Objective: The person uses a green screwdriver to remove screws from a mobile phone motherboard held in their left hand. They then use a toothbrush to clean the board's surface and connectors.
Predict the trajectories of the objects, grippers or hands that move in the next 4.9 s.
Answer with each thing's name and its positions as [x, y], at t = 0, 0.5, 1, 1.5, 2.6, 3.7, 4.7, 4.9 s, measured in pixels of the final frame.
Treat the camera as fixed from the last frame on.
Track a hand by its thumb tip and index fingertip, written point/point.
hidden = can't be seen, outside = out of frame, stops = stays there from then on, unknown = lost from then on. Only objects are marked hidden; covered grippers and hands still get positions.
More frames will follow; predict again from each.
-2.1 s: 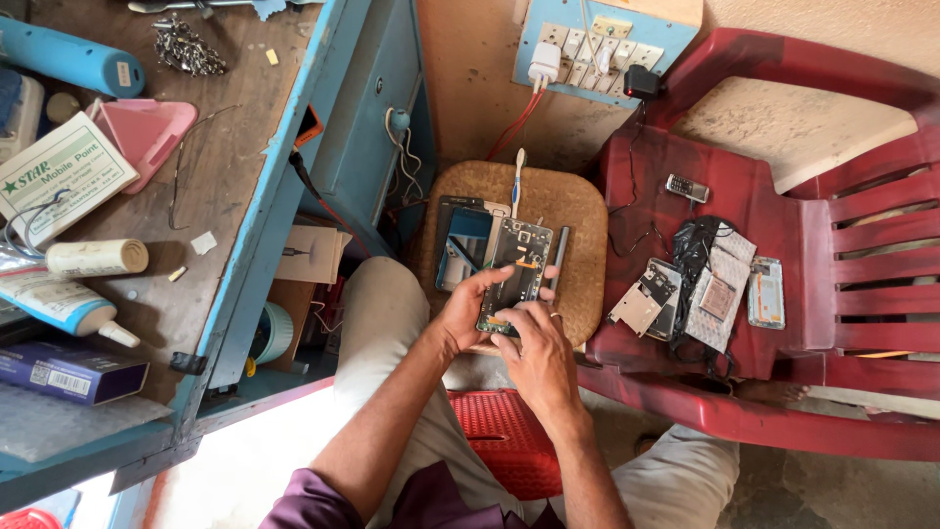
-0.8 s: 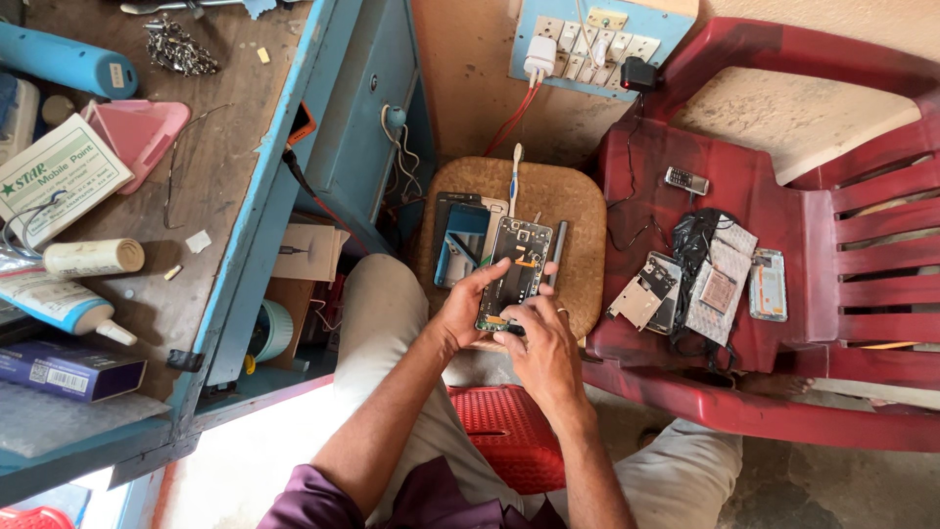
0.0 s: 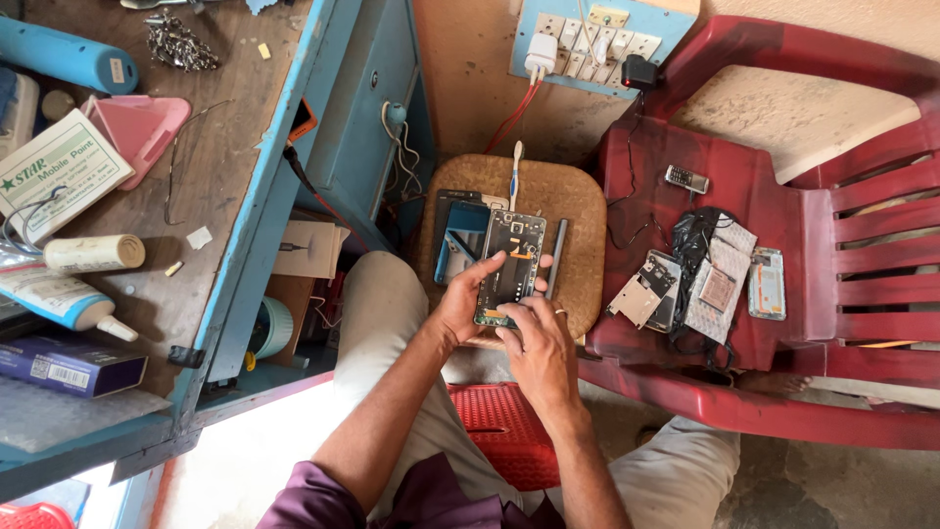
opened phone with exposed motherboard: [510, 269] [522, 278] [522, 275] [512, 272] [453, 231] [476, 241] [464, 246] [456, 249]
white and blue toothbrush: [514, 184] [514, 184] [514, 184] [514, 184] [514, 184] [519, 178] [505, 321] [519, 316]
left hand: [502, 254]/[545, 260] [515, 263]/[549, 271] [513, 262]/[546, 265] [502, 254]/[547, 260] [434, 208]/[480, 200] [452, 212]/[506, 215] [451, 228]/[491, 223] [446, 231]/[485, 224]
right hand: [499, 333]/[505, 307] [500, 336]/[506, 314] [501, 335]/[509, 314] [511, 337]/[527, 308] [537, 243]/[540, 240] [514, 206]/[523, 218] [519, 368]/[520, 326] [525, 365]/[527, 324]

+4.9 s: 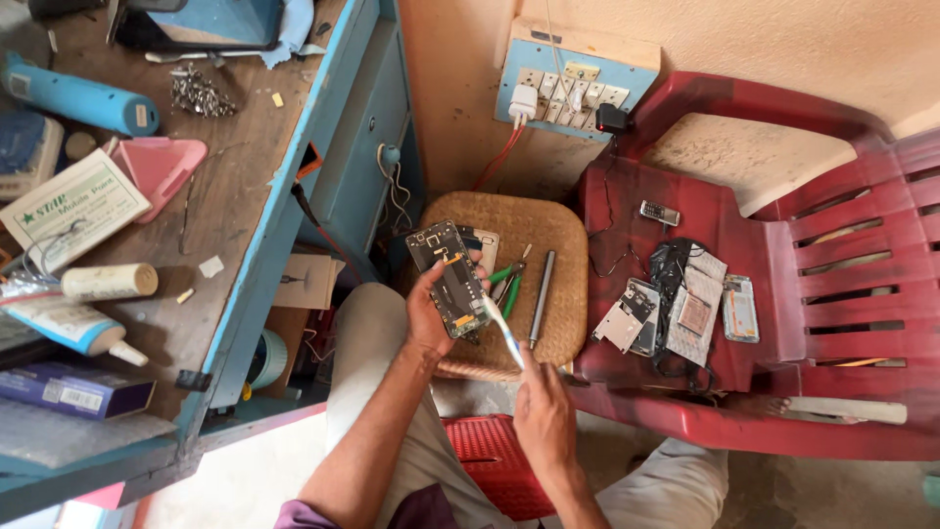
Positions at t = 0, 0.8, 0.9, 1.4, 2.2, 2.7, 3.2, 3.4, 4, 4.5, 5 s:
opened phone with exposed motherboard: [449, 279] [452, 276] [451, 275] [451, 278] [458, 281] [454, 281] [453, 280] [463, 286] [485, 294] stops
white and blue toothbrush: [511, 342] [512, 346] [486, 366] [489, 364] [519, 350] [506, 352] [516, 349] [507, 354] [525, 348] [550, 340] [571, 314]
left hand: [440, 262]/[477, 255] [441, 263]/[478, 256] [440, 264]/[477, 257] [441, 265]/[478, 258] [446, 269]/[489, 261] [443, 268]/[485, 259] [443, 269]/[484, 261] [454, 270]/[497, 268] [475, 266]/[520, 283] [473, 268]/[515, 274] [477, 270]/[495, 269]
right hand: [518, 390]/[519, 350] [512, 394]/[511, 356] [507, 397]/[506, 355] [510, 394]/[510, 353] [528, 387]/[529, 353] [516, 394]/[516, 357] [521, 389]/[521, 355] [535, 387]/[527, 355] [566, 358]/[540, 339] [573, 359]/[563, 337] [568, 353]/[571, 333]

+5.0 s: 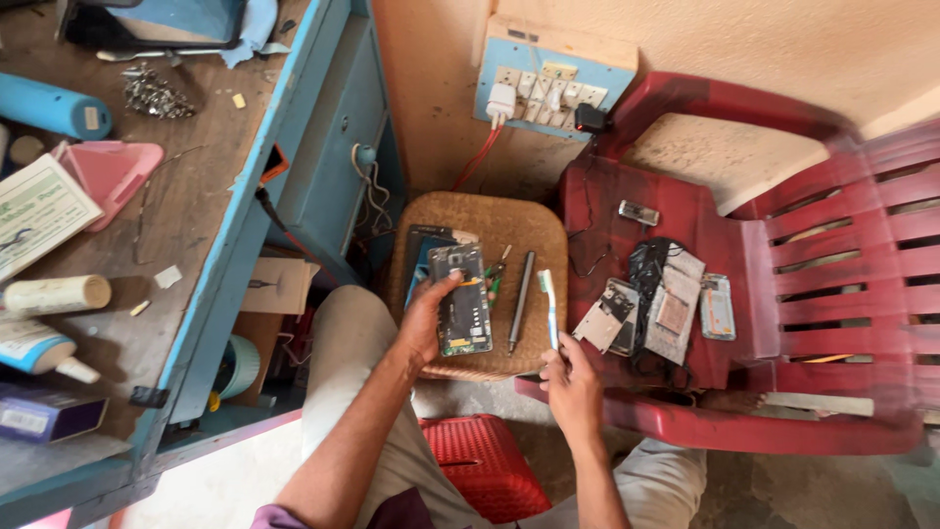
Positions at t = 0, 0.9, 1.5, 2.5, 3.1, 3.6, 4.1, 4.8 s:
opened phone with exposed motherboard: [460, 300] [452, 291] [522, 330] [533, 309] [529, 307] [433, 239] [381, 230] [399, 233]
white and blue toothbrush: [552, 319] [526, 313] stops
glossy black phone screen: [421, 270] [421, 270] [421, 270] [421, 270] [421, 270] [425, 277] [428, 282] [467, 292]
left hand: [456, 276]/[475, 274] [428, 264]/[438, 257] [487, 300]/[499, 308] [484, 292]/[497, 289] [499, 301]/[506, 281] [401, 256]/[421, 257] [346, 247]/[360, 239] [362, 246]/[370, 237]
right hand: [551, 357]/[554, 336] [496, 324]/[484, 320] [565, 320]/[555, 318] [468, 302]/[470, 288] [414, 349]/[415, 338] [485, 374]/[483, 372] [433, 324]/[441, 332] [487, 333]/[489, 335]

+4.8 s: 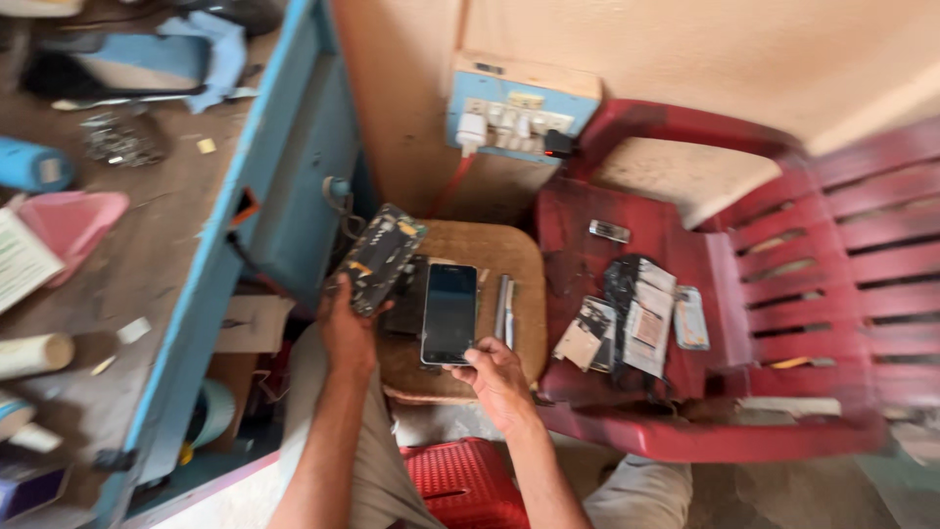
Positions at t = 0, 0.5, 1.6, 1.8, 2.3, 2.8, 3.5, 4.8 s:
opened phone with exposed motherboard: [378, 259] [412, 271] [434, 273] [421, 266] [417, 267] [418, 265] [431, 279] [371, 257]
glossy black phone screen: [449, 313] [676, 301] [694, 312] stops
left hand: [339, 275]/[348, 265] [375, 278]/[385, 273] [392, 277]/[405, 271] [384, 274]/[396, 267] [376, 276]/[391, 270] [376, 276]/[391, 270] [389, 279]/[400, 274] [334, 276]/[341, 264]
right hand: [472, 354]/[474, 355] [699, 340]/[696, 321] [676, 329]/[668, 315] [598, 458]/[574, 421] outside/[504, 460] [508, 429]/[509, 372] [491, 347]/[508, 346] [418, 339]/[433, 310]

